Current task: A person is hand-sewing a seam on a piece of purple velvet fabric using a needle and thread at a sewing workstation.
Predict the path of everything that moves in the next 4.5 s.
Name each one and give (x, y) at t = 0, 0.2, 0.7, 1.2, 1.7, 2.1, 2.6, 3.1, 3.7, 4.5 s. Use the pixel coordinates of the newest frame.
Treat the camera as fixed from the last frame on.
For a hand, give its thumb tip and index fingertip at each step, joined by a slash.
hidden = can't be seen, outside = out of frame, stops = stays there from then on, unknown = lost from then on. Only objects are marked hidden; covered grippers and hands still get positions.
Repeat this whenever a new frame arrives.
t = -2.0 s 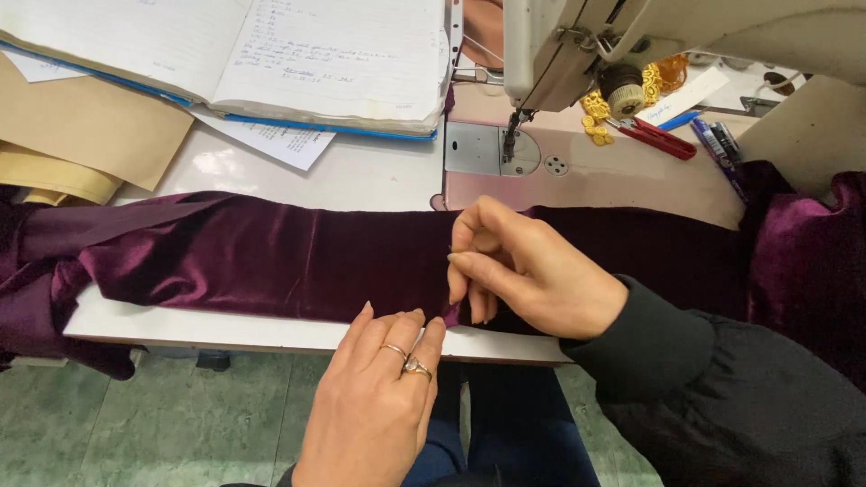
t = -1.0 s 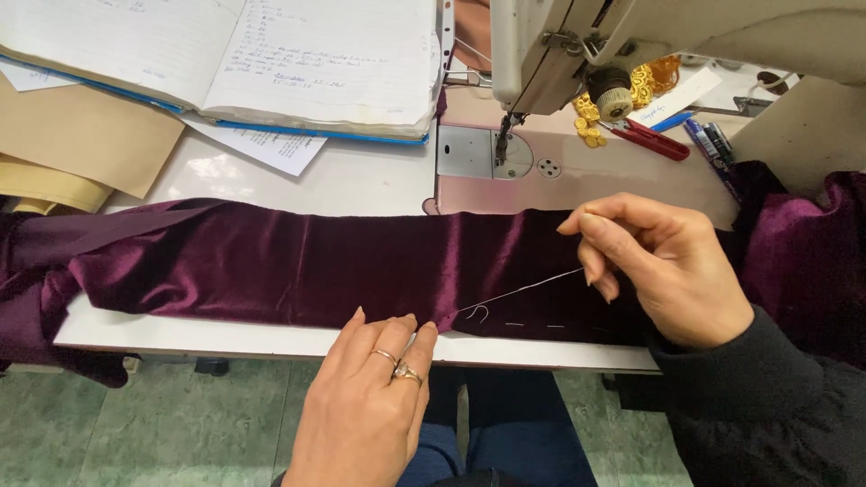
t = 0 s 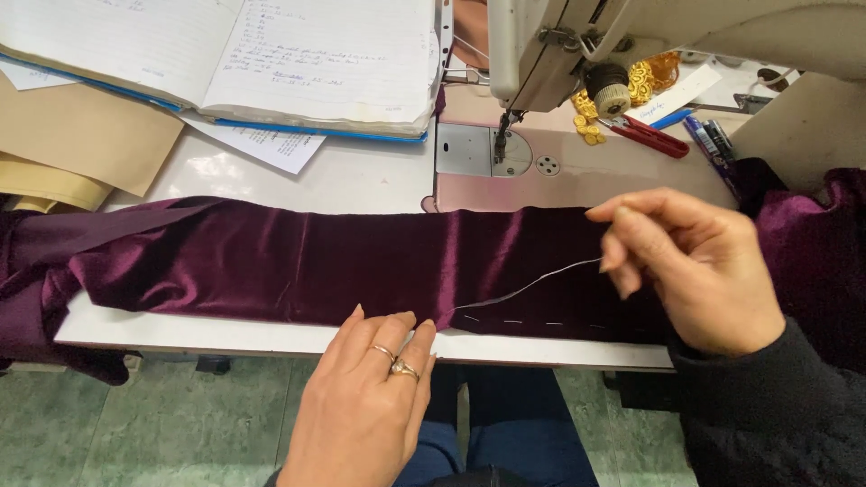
sewing needle with white thread: (612, 207) (573, 240) (555, 253) (492, 277) (435, 313) (434, 316) (436, 316) (427, 315) (424, 317) (410, 316)
left hand: (424, 354)/(430, 322) (381, 307)/(371, 263) (333, 286)/(309, 211) (332, 283)/(308, 213) (381, 361)/(401, 324) (385, 361)/(403, 323) (382, 361)/(403, 323) (388, 362)/(399, 321) (390, 359)/(388, 323) (383, 357)/(384, 317)
right hand: (616, 220)/(591, 221) (575, 255)/(549, 258) (560, 269)/(537, 271) (514, 283)/(505, 289) (446, 312)/(447, 319) (447, 314)/(448, 323) (460, 317)/(455, 324) (451, 316)/(442, 325) (448, 317)/(444, 324) (444, 320)/(437, 328)

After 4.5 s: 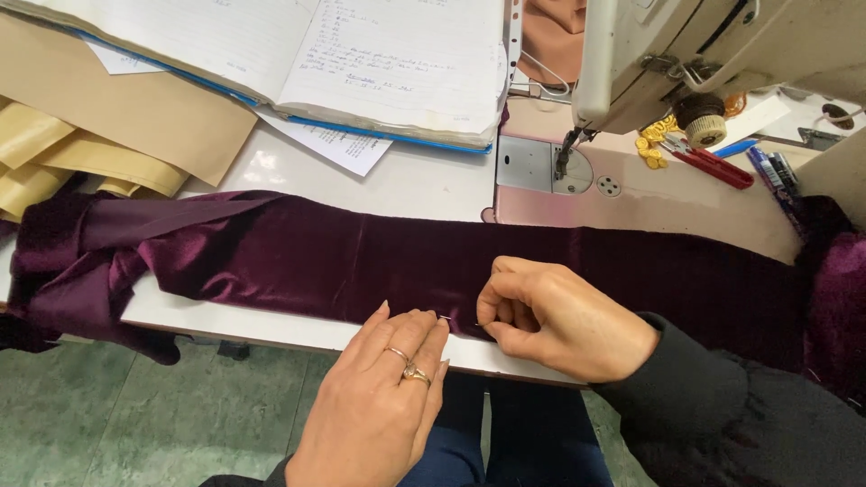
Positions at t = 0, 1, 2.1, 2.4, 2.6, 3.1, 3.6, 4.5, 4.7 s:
purple velvet fabric strip: (464, 276) (430, 273) (455, 273) (455, 273) (457, 274) (468, 277) (471, 273) stops
sewing needle with white thread: (464, 322) (439, 315) (495, 241) (544, 227) (559, 225) (529, 295) (529, 295) (524, 285) (524, 284)
left hand: (444, 362)/(447, 322) (426, 364)/(438, 322) (422, 361)/(439, 323) (422, 360)/(439, 322) (423, 358)/(439, 322) (392, 298)/(394, 254) (386, 286)/(374, 210) (412, 271)/(410, 253) (381, 248)/(381, 231)
right hand: (500, 329)/(495, 337) (451, 322)/(458, 320) (503, 246)/(496, 259) (550, 231)/(545, 248) (562, 234)/(553, 247) (554, 278)/(530, 238) (601, 305)/(592, 238) (552, 279)/(564, 300) (560, 281)/(565, 303)

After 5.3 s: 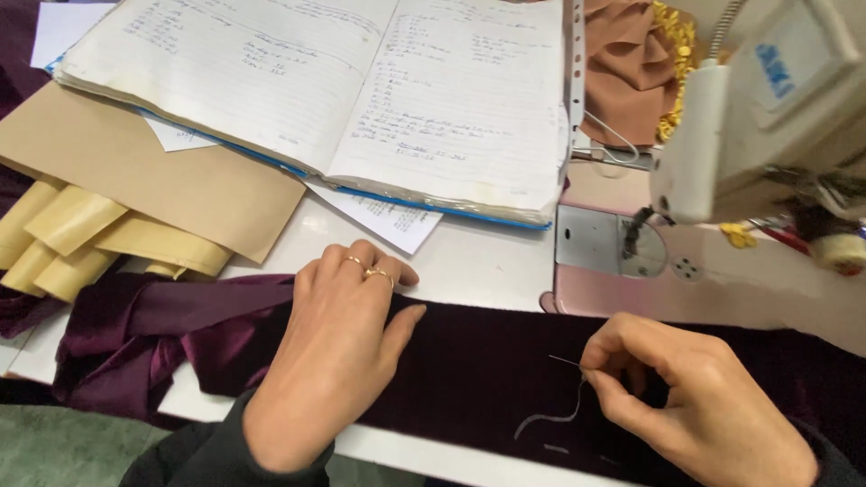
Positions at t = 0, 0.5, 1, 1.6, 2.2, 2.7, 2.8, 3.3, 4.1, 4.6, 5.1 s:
purple velvet fabric strip: (525, 387) (523, 367) (522, 382) (533, 407) (532, 404) (528, 402) (528, 401) (523, 392) (514, 395) stops
sewing needle with white thread: (567, 361) (560, 342) (564, 343) (530, 472) (524, 472) (519, 467) (519, 468) (518, 469) (511, 464) (511, 472) (511, 473)
left hand: (418, 310)/(410, 286) (415, 310)/(411, 303) (417, 318)/(407, 295) outside/(494, 456) outside/(494, 464) outside/(490, 460) outside/(489, 462) outside/(490, 457) outside/(482, 456) outside/(474, 454) outside/(464, 450)
right hand: (594, 384)/(598, 387) (586, 356)/(592, 371) (588, 367)/(587, 372) (558, 464)/(557, 471) (551, 459)/(547, 466) (554, 458)/(546, 459) (554, 459)/(547, 461) (547, 455)/(541, 465) (539, 450)/(532, 455) (544, 458)/(539, 467) (534, 457)/(532, 467)

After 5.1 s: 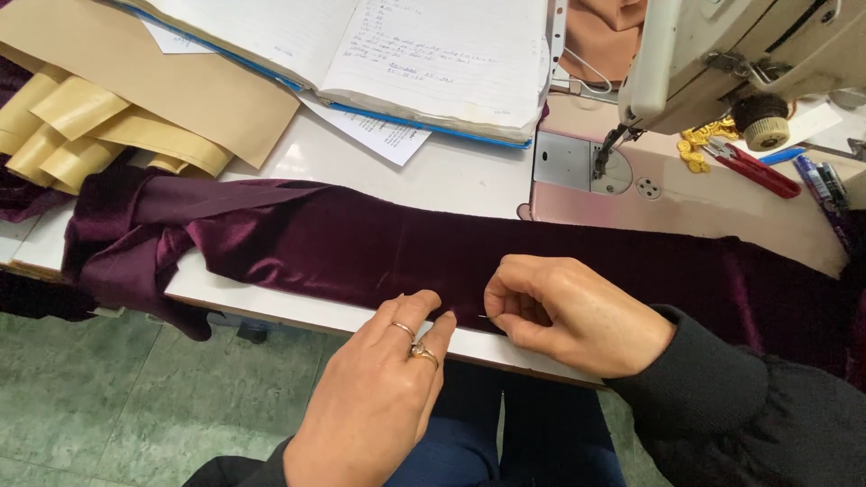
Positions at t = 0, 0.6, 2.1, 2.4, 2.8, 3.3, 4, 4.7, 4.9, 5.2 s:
purple velvet fabric strip: (490, 266) (492, 267) (416, 260) (452, 264) (477, 268) (487, 270) (444, 259) (515, 272) stops
sewing needle with white thread: (484, 317) (483, 316) (427, 273) (462, 239) (489, 222) (507, 215) (448, 284) (545, 313) stops
left hand: (430, 352)/(445, 313) (429, 348)/(445, 308) (420, 348)/(444, 313) (421, 350)/(446, 313) (419, 349)/(445, 312) (420, 348)/(445, 313) (420, 349)/(446, 310) (423, 345)/(453, 309) (425, 344)/(447, 295) (385, 264)/(386, 203)
right hand: (505, 319)/(502, 325) (510, 322)/(503, 326) (443, 281)/(442, 284) (465, 243)/(475, 251) (501, 235)/(500, 232) (517, 236)/(507, 238) (461, 280)/(465, 278) (584, 299)/(592, 293) (619, 280)/(609, 268) (748, 299)/(750, 239)

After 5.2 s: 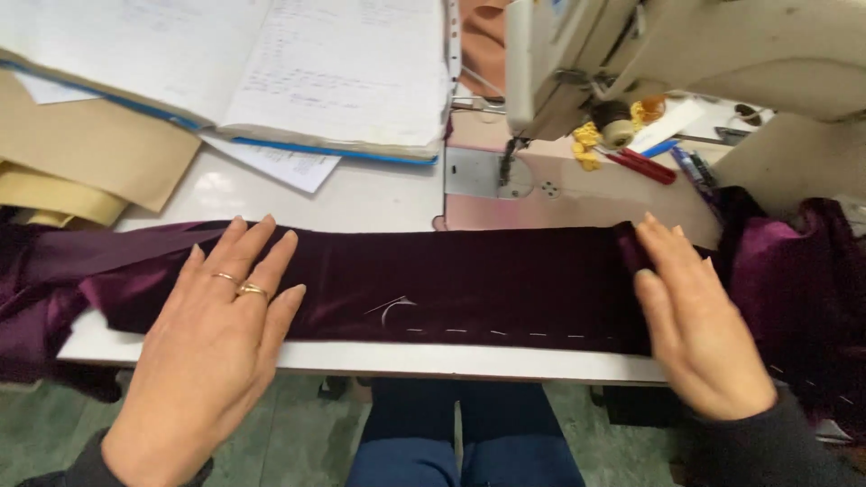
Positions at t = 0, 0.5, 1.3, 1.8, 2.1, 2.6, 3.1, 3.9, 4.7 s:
purple velvet fabric strip: (433, 285) (449, 292) (494, 301) stops
left hand: (301, 299)/(295, 238) (330, 297)/(310, 231) (114, 335)/(61, 299) (43, 296)/(33, 285) outside (63, 218)/(88, 203) (133, 202)/(121, 191) (114, 250)/(142, 231) (123, 237)/(125, 233)
right hand: (640, 284)/(636, 230) (581, 324)/(576, 257) (560, 302)/(540, 249) (545, 306)/(529, 255) (544, 308)/(528, 256) stops

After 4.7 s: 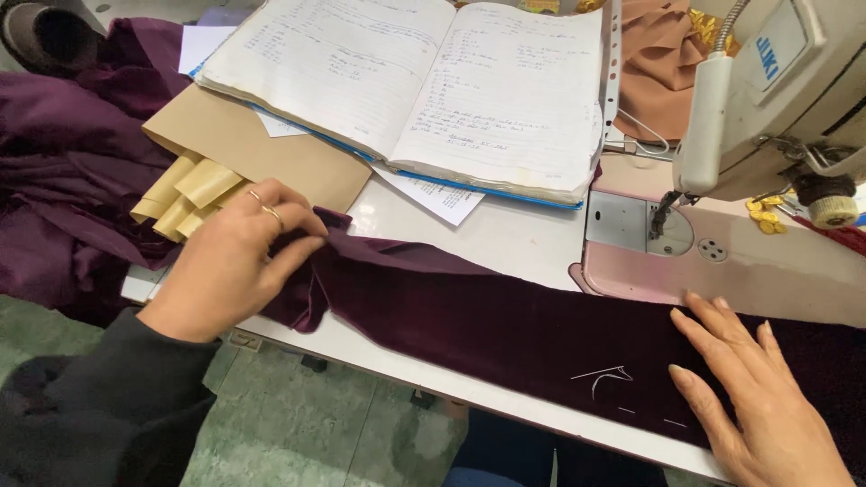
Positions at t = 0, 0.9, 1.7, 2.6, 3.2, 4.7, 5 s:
left hand: (317, 241)/(319, 237) (367, 260)/(329, 272) (321, 227)/(324, 219) (328, 287)/(318, 281) (328, 277)/(322, 272) (327, 214)/(310, 229) (287, 294)/(254, 305)

